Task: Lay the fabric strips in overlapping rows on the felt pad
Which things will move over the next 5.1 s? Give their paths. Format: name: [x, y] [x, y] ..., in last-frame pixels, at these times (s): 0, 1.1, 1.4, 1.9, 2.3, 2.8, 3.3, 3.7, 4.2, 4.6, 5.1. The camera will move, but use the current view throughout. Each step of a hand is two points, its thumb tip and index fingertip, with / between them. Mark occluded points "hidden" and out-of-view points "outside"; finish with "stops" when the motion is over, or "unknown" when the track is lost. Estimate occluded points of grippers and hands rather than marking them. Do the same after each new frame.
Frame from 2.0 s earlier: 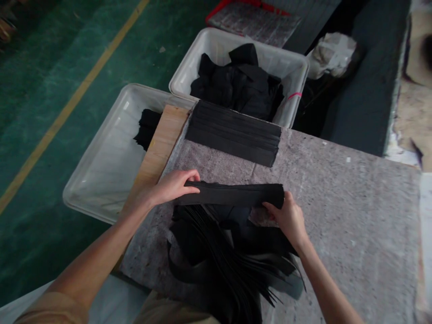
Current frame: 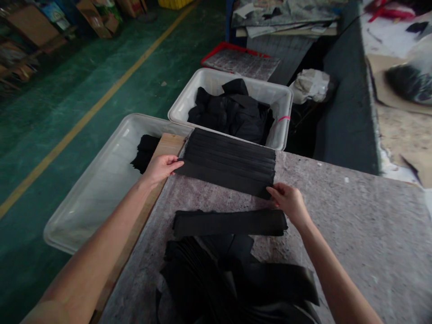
left hand: [187, 164]/[181, 167] [186, 162]/[181, 163] [187, 162]/[181, 163] [186, 162]/[181, 163] [185, 162]/[180, 163] [184, 162]/[179, 163] [182, 160]/[177, 163] [179, 160]/[174, 163] [166, 157]/[164, 163] [158, 157]/[157, 164] [178, 179]/[179, 177]
right hand: [267, 187]/[272, 196] [269, 187]/[273, 195] [269, 187]/[273, 195] [269, 188]/[273, 196] [268, 188]/[273, 195] [273, 201]/[275, 202] [267, 213]/[271, 207] [269, 219]/[274, 212] [282, 185]/[283, 186] [271, 204]/[275, 202] [259, 223]/[265, 221]

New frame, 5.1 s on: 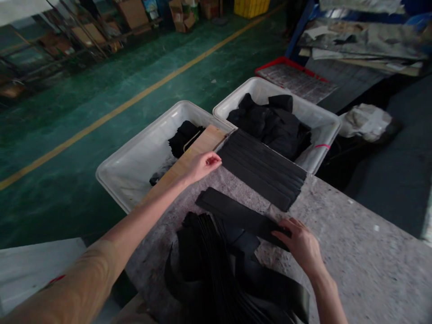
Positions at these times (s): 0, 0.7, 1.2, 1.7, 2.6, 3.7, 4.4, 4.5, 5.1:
black fabric strip: [243, 217] [250, 215] [247, 198] [249, 187] stops
left hand: [222, 164]/[221, 164] [229, 198]/[222, 195] [221, 168]/[214, 167] [220, 156]/[214, 157] [220, 155]/[215, 156] [221, 156]/[215, 156] [217, 195]/[216, 182] [216, 195]/[215, 183] [216, 194]/[213, 184]
right hand: [275, 228]/[280, 229] [285, 229]/[285, 230] [283, 223]/[279, 225] [282, 210]/[283, 209] [287, 206]/[289, 212] [292, 211]/[295, 211] [277, 226]/[275, 225] [277, 226]/[277, 225] [284, 228]/[284, 230]

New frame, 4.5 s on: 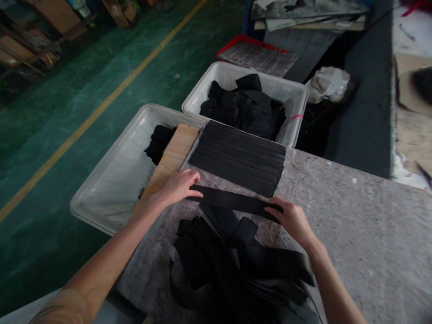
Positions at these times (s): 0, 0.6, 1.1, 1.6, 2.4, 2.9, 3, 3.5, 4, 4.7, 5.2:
black fabric strip: [234, 201] [237, 200] [233, 190] [230, 183] [230, 180] [230, 180] [229, 179] stops
bundle of black fabric strips: [221, 263] [221, 263] [221, 263] [221, 263] [221, 263] [221, 263] [221, 263] [221, 263] [229, 283] [213, 318] [200, 295]
left hand: [202, 196]/[197, 184] [201, 194]/[195, 186] [195, 177]/[192, 178] [195, 160]/[187, 162] [193, 159]/[188, 161] [194, 160]/[188, 161] [194, 160]/[188, 160] [198, 178]/[195, 174] [220, 220]/[215, 214] [206, 231]/[203, 220] [183, 261]/[188, 244]
right hand: [267, 207]/[267, 207] [273, 208]/[275, 209] [273, 200]/[277, 206] [266, 191]/[272, 199] [268, 189]/[272, 196] [268, 189]/[272, 196] [268, 190]/[273, 195] [252, 223]/[256, 214] [246, 244]/[247, 239] [239, 297]/[243, 280] [224, 302]/[236, 280]

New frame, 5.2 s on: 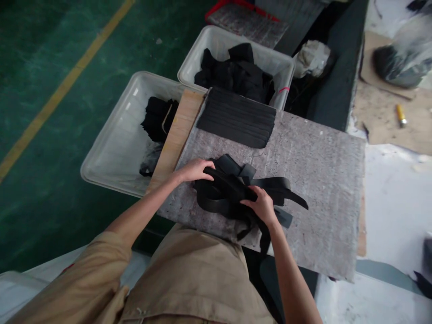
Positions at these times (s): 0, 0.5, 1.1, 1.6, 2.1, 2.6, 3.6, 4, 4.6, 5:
bundle of black fabric strips: [229, 187] [229, 193] [222, 205] [220, 206] [221, 209] [224, 205] [222, 214] [224, 215] [224, 219] [219, 217]
tangled bunch of black fabric strips: [248, 176] [248, 176] [248, 176] [248, 176] [248, 176] [248, 176] [248, 176] [248, 176] [248, 186] [286, 187]
black fabric strip: hidden hidden [232, 189] [232, 189] [232, 189] [232, 189] [232, 189] [232, 189] [232, 186] [256, 186]
left hand: [213, 179]/[214, 172] [207, 188]/[209, 182] [195, 194]/[203, 193] [195, 200]/[200, 193] [209, 207]/[216, 191] [210, 204]/[217, 192] [215, 208]/[221, 199] [218, 214]/[223, 205] [213, 222]/[217, 210] [212, 218]/[215, 207]
right hand: [241, 198]/[246, 189] [241, 205]/[246, 196] [232, 224]/[235, 217] [231, 220]/[230, 210] [229, 221]/[230, 212] [231, 213]/[238, 204] [231, 218]/[233, 213] [235, 213]/[237, 207] [248, 191]/[250, 182] [289, 189]/[293, 185]

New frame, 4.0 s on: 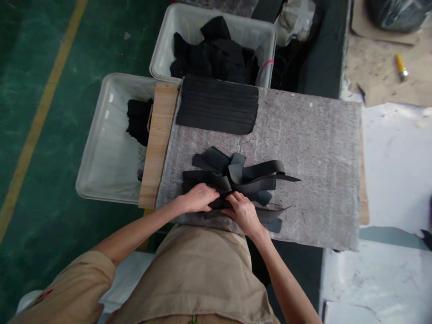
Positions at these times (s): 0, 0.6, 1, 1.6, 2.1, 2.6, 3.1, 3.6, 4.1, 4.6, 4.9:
tangled bunch of black fabric strips: [238, 171] [242, 174] [280, 167] [296, 171] [301, 178] stops
black fabric strip: [223, 182] [223, 179] [247, 174] [266, 170] [273, 167] [255, 156] [216, 145] [215, 125] stops
left hand: [211, 209]/[214, 200] [206, 218]/[209, 205] [205, 214]/[207, 203] [207, 212]/[207, 200] [209, 209]/[208, 195] [235, 182]/[235, 167] [184, 144]/[180, 146] [180, 115]/[174, 120] [181, 114]/[176, 119] stops
right hand: [226, 206]/[228, 200] [238, 181]/[239, 172] [279, 172]/[283, 167] [307, 173]/[318, 156] [271, 165]/[271, 165] [245, 156]/[248, 153] [247, 139]/[248, 141] [247, 124]/[249, 133] [247, 128]/[249, 135] stops

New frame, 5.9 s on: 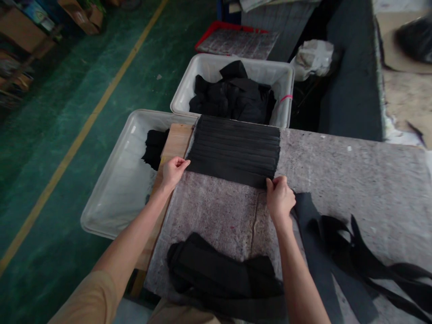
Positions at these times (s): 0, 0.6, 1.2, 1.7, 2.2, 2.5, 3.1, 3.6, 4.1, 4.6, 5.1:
black fabric strip: hidden hidden [220, 267] [220, 267] [220, 267] [220, 267] [217, 260] [222, 215] [224, 181] [228, 179] [228, 180]
left hand: [190, 161]/[186, 164] [194, 166]/[200, 163] [205, 175]/[216, 169] [203, 179]/[220, 171] [203, 182]/[220, 174] [202, 182]/[215, 172] [211, 240]/[215, 233] [192, 205]/[190, 203] [190, 174]/[186, 173] [192, 167]/[185, 170] [191, 166]/[184, 169]
right hand: [270, 180]/[275, 184] [271, 181]/[271, 179] [266, 189]/[262, 180] [266, 194]/[259, 184] [264, 203]/[260, 193] [219, 275]/[223, 261] [221, 271]/[225, 266] [254, 236]/[261, 240] [266, 191]/[273, 201] [267, 187]/[273, 196] [266, 187]/[272, 196]

